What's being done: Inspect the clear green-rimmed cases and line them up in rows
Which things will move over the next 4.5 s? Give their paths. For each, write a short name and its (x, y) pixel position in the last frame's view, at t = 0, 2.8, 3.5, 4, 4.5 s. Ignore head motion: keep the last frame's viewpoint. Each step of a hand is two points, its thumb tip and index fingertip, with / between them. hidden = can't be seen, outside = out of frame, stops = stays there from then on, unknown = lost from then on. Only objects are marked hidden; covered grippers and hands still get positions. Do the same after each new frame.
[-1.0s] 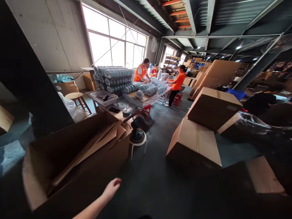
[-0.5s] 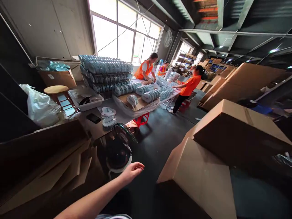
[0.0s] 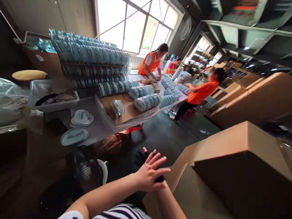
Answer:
short row of clear green-rimmed cases: (141, 92) (141, 92) (141, 92) (147, 88) (122, 91)
clear green-rimmed case: (117, 108) (132, 106) (138, 105) stops
left hand: (164, 187)/(168, 169) (132, 105)/(130, 106) (134, 91)/(126, 90) (142, 87)/(137, 89) (108, 92)/(107, 95)
right hand: (141, 162)/(140, 160) (133, 110)/(131, 104) (155, 86)/(157, 86) unknown

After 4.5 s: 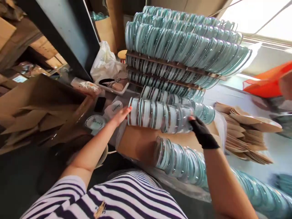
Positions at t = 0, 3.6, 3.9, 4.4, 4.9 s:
short row of clear green-rimmed cases: (160, 116) (146, 119) stops
clear green-rimmed case: hidden (133, 140) (144, 152) (150, 152) (150, 152)
left hand: (133, 108)/(134, 108) (133, 126)/(141, 131) (143, 144)/(144, 137) (145, 141)/(146, 135) (129, 113)/(128, 109)
right hand: (189, 118)/(184, 117) (131, 168)/(135, 144) (141, 157)/(140, 149) (172, 150)/(173, 146) (162, 129)/(166, 124)

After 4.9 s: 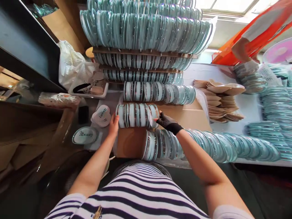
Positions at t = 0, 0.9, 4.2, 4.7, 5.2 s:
short row of clear green-rimmed cases: (137, 116) (134, 112) hidden hidden (141, 151)
long row of clear green-rimmed cases: (185, 145) (181, 147) (190, 120) (186, 114) (184, 114)
left hand: (117, 115)/(115, 112) (148, 155)/(149, 140) unknown
right hand: (154, 121)/(156, 114) (232, 154)/(241, 153) (171, 133)/(175, 126) (178, 126)/(180, 122) (164, 131)/(160, 131)

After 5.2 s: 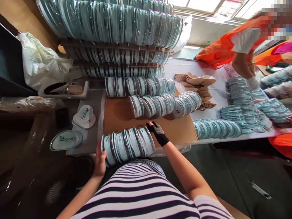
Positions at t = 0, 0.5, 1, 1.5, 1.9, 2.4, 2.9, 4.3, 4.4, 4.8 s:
short row of clear green-rimmed cases: (128, 145) (146, 133) (146, 134) (148, 133) (148, 133) (147, 134) (149, 134) (146, 132) stops
left hand: (104, 150)/(103, 140) (129, 136)/(126, 128) (132, 137)/(125, 127) (129, 133)/(127, 126) (127, 132)/(126, 126) (141, 141)/(139, 125) (139, 140)/(139, 126) (159, 144)/(158, 125) (163, 143)/(160, 124) (162, 142)/(160, 125)
right hand: (148, 123)/(146, 124) (164, 128)/(163, 124) (126, 125)/(129, 125) unknown

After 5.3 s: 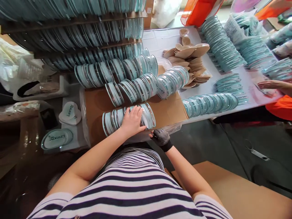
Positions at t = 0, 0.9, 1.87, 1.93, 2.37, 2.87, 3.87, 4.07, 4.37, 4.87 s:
short row of clear green-rimmed cases: (129, 120) (109, 114) stops
clear green-rimmed oval case: hidden (109, 119) (116, 145) (115, 145) (111, 145) (90, 135) (97, 137) (97, 139) (99, 140) (101, 140)
left hand: (145, 125)/(143, 109) (104, 122)/(110, 99) (105, 140)/(98, 131) (104, 140)/(97, 134) (111, 136)/(109, 119) (87, 137)/(82, 127) (100, 137)/(105, 114) (104, 133)/(108, 112) (103, 131)/(108, 113) (105, 130)/(110, 115)
right hand: (150, 133)/(151, 133) (141, 132)/(138, 122) (128, 162)/(116, 152) (127, 159)/(116, 155) (114, 168)/(98, 152) (118, 157)/(110, 135) (124, 116)/(126, 109) (122, 122)/(119, 117) (124, 124)/(121, 125) (125, 124)/(115, 129)

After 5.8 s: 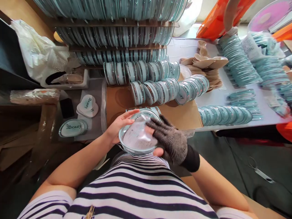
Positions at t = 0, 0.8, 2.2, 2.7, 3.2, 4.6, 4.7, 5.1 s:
clear green-rimmed oval case: (141, 132) (120, 89) (127, 93) stops
clear green-rimmed oval case: hidden hidden (158, 125) (148, 142) (131, 117) (117, 97) stops
left hand: (136, 122)/(140, 112) (113, 91)/(113, 86) (147, 132)/(147, 117) (129, 134)/(122, 123) (116, 121)/(118, 109) (139, 131)/(133, 105) (130, 125)/(132, 102) (132, 117)/(137, 100)
right hand: (156, 158)/(146, 130) (118, 99)/(123, 83) (180, 159)/(154, 133) (153, 159)/(145, 153) (171, 142)/(169, 134) (165, 117)/(163, 114) (164, 119)/(166, 117) (154, 140)/(142, 127)

